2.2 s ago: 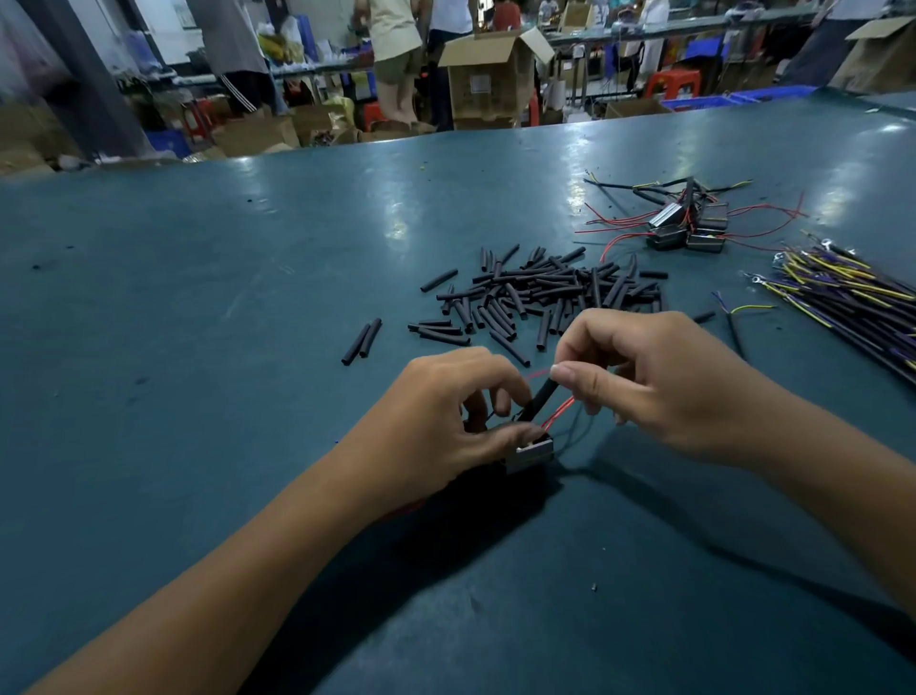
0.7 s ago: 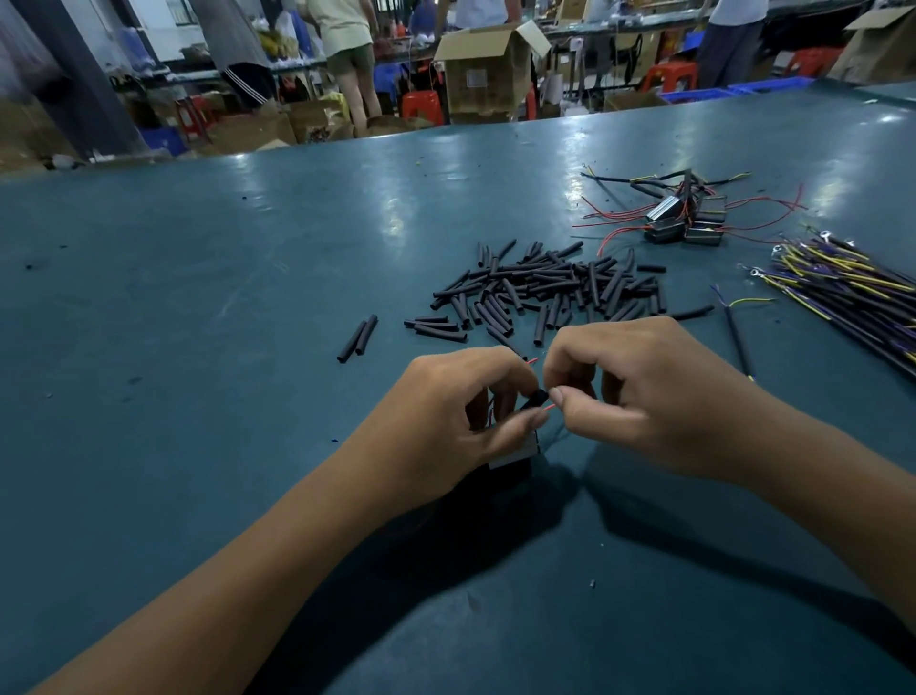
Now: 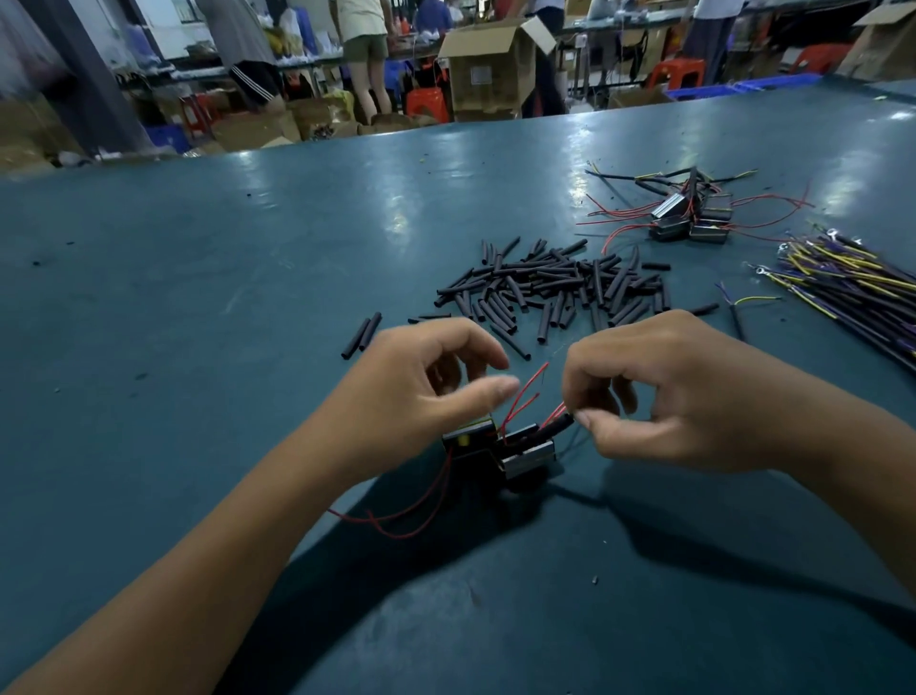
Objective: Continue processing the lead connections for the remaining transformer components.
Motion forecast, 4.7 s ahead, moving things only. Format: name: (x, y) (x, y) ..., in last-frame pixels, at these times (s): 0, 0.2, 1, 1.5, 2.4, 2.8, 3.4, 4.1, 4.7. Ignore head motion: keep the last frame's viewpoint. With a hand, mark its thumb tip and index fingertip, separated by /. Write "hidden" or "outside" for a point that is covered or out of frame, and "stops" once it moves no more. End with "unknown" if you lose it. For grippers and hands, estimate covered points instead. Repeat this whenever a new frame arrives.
transformer pair with red leads: (501, 449) (505, 450) (502, 447) (510, 432) (507, 434) (510, 432) (513, 432) (520, 446) (520, 450)
black sleeve tube: (552, 427) (553, 430) (543, 420) (566, 416) (550, 401) (543, 425) (536, 383) (544, 397) (544, 390)
left hand: (513, 386)/(503, 375) (534, 400)/(518, 405) (486, 428)/(493, 411) (489, 419)/(489, 410) (488, 422)/(462, 406) (522, 436)/(477, 415) (527, 439)/(483, 413) (547, 419)/(520, 413) (551, 397)/(532, 385)
right hand: (579, 415)/(588, 416) (582, 421)/(591, 425) (562, 451)/(558, 415) (533, 460)/(555, 419) (524, 457)/(563, 450) (520, 470)/(553, 453) (523, 405)/(523, 401) (526, 416)/(550, 412) (543, 363)/(567, 373)

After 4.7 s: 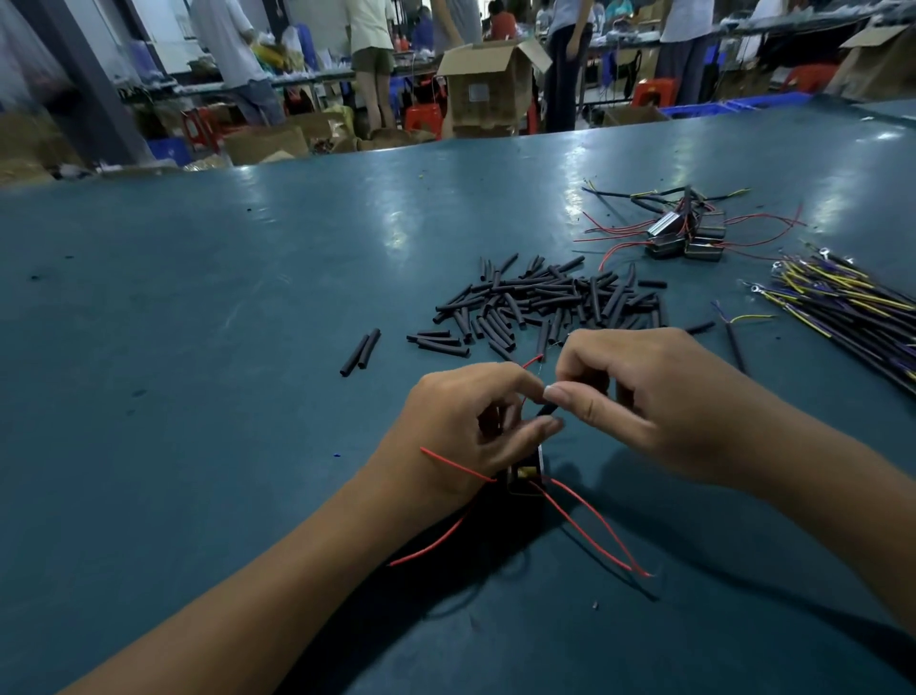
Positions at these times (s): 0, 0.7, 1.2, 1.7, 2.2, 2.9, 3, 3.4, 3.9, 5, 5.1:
transformer pair with red leads: (524, 470) (515, 474) (518, 467) (515, 465) (529, 464) (517, 472) (514, 475) (506, 476) (497, 482) (503, 478) (504, 477)
black sleeve tube: (547, 410) (553, 418) (547, 422) (542, 424) (564, 403) (554, 406) (555, 407) (552, 407) (549, 416) (549, 428) (546, 428)
left hand: (554, 416)/(535, 404) (560, 432)/(546, 425) (545, 393)/(529, 375) (539, 381)/(526, 385) (557, 399)/(550, 396) (553, 418)/(541, 430) (553, 420)/(538, 432) (549, 417)/(534, 426) (546, 424)/(534, 432) (549, 404)/(541, 415) (536, 387)/(540, 408)
right hand: (547, 384)/(570, 393) (571, 402)/(586, 404) (570, 410)/(580, 409) (567, 409)/(571, 407) (573, 393)/(577, 394) (570, 398)/(580, 397) (570, 398)/(580, 399) (572, 398)/(582, 396) (647, 335)/(627, 324) (620, 330)/(620, 331) (628, 317)/(625, 314)

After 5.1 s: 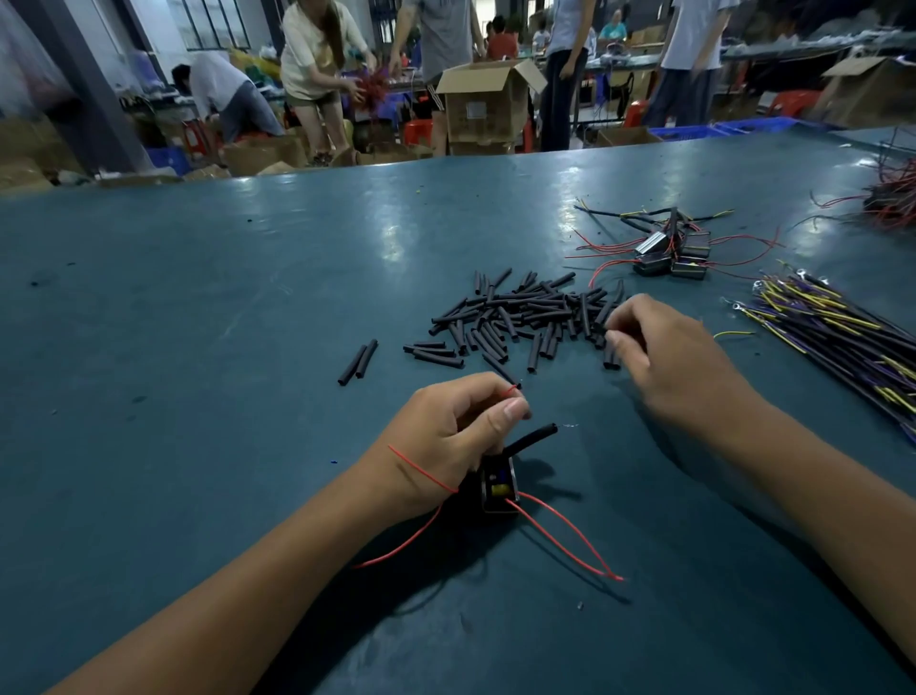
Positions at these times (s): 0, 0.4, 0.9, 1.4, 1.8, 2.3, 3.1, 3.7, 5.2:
transformer pair with red leads: (491, 484) (495, 481) (492, 481) (493, 483) (494, 482) (493, 483) (505, 472) (496, 472) (502, 476)
black sleeve tube: (610, 348) (588, 340) (583, 340) (581, 350) (566, 366) (540, 376) (521, 394) stops
left hand: (522, 399)/(526, 419) (521, 392)/(524, 413) (513, 383)/(526, 416) (512, 384)/(525, 419) (515, 383)/(528, 419) (518, 409)/(519, 414) (488, 425)/(500, 405) (497, 434)/(498, 415) (523, 420)/(511, 416)
right hand: (611, 334)/(608, 331) (587, 321)/(576, 300) (593, 310)/(610, 318) (593, 318)/(615, 334) (571, 338)/(595, 349) (545, 361)/(559, 362) (524, 387)/(538, 391) (522, 400)/(533, 392) (541, 377)/(546, 379)

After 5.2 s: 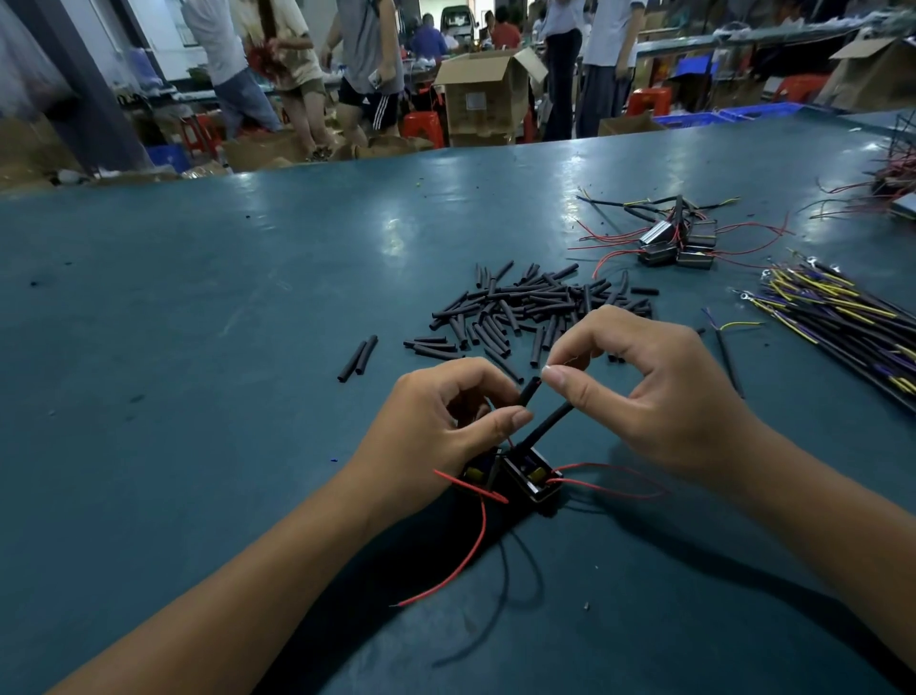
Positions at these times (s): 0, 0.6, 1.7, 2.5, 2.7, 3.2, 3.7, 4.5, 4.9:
black sleeve tube: (545, 426) (553, 427) (540, 410) (544, 409) (540, 411) (538, 413) (545, 414) (545, 412) (533, 409)
black sleeve tube: (528, 391) (523, 398) (505, 407) (518, 397) (514, 400) (511, 401) (521, 401) (520, 402) (511, 398)
left hand: (530, 415)/(518, 411) (534, 402)/(532, 384) (541, 421)/(534, 422) (543, 410)/(539, 418) (534, 418)/(533, 420) (536, 422)/(533, 421) (544, 421)/(540, 420) (546, 424)/(540, 422) (532, 421)/(527, 420)
right hand: (549, 371)/(554, 373) (546, 368)/(552, 374) (554, 400)/(563, 407) (560, 398)/(567, 400) (560, 396)/(570, 399) (555, 397)/(555, 399) (557, 405)/(566, 405) (560, 397)/(574, 405) (661, 295)/(667, 308)

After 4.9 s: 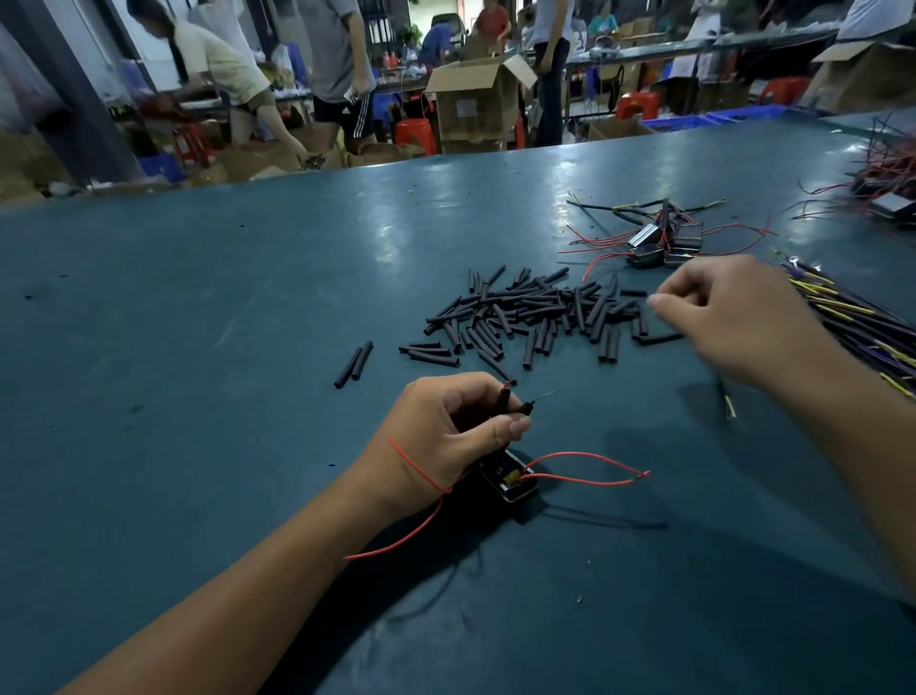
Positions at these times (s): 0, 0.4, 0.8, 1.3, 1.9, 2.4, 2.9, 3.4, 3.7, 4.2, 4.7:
transformer pair with red leads: (502, 474) (504, 473) (507, 473) (507, 424) (509, 414) stops
black sleeve tube: (524, 410) (528, 406) (532, 405) (547, 375) (545, 398) stops
black sleeve tube: (502, 400) (508, 399) (512, 400) (536, 360) (530, 375) stops
black cable with yellow and purple wires: hidden hidden hidden (814, 323) (670, 267) (629, 322) (622, 327) (620, 333) (624, 326) (538, 302) (639, 353)
left hand: (525, 422)/(520, 421) (525, 418)/(518, 412) (525, 416)/(517, 415) (528, 386)/(528, 380) (416, 205)/(429, 197) (639, 405)/(631, 421) (637, 441)/(646, 442) (633, 452)/(628, 449) (621, 438)/(617, 440) (602, 395)/(595, 408) (586, 369)/(586, 387)
right hand: (648, 296)/(654, 309) (786, 318)/(810, 287) (795, 308)/(826, 294) (818, 318)/(824, 300) (679, 277)/(674, 288) (623, 296)/(613, 310) (617, 303)/(602, 318) (617, 309)/(606, 329) (613, 300)/(611, 317) (598, 350)/(551, 300) (611, 341)/(585, 345)

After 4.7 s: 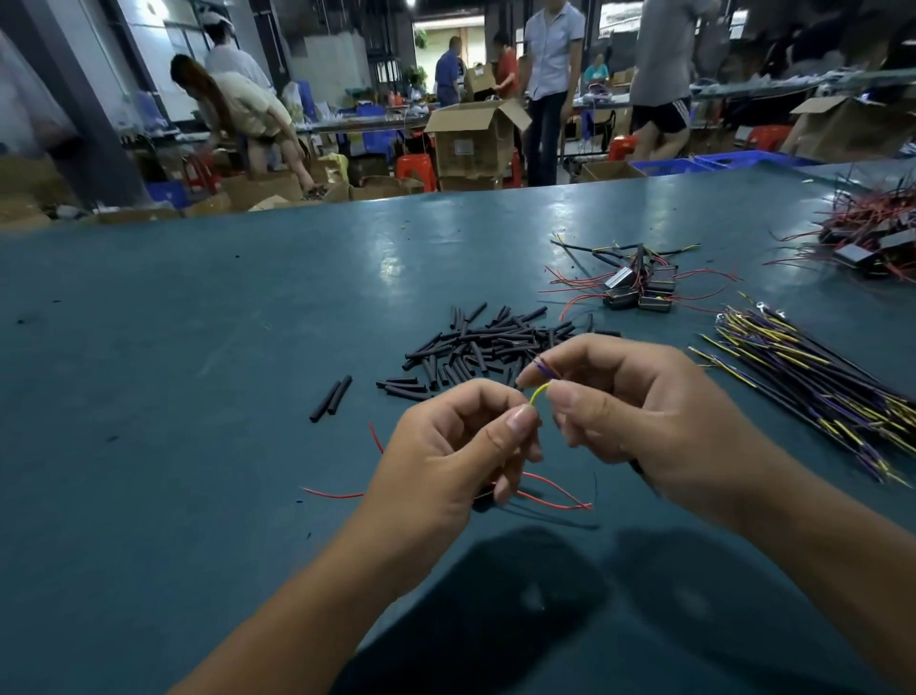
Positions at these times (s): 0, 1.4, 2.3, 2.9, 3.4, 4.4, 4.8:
black cable with yellow and purple wires: (580, 406) (565, 411) (570, 408) (579, 431) (581, 410) (586, 417) (582, 418)
left hand: (530, 420)/(532, 436) (516, 418)/(521, 446) (513, 421)/(519, 417) (539, 461)/(526, 467) (531, 437)/(526, 444) (538, 454)/(540, 457) (531, 450)/(531, 459)
right hand: (554, 394)/(531, 396) (525, 420)/(534, 432) (536, 416)/(549, 436) (545, 449)/(552, 460) (557, 433)/(557, 450) (559, 440)/(571, 465) (559, 447)/(562, 466)

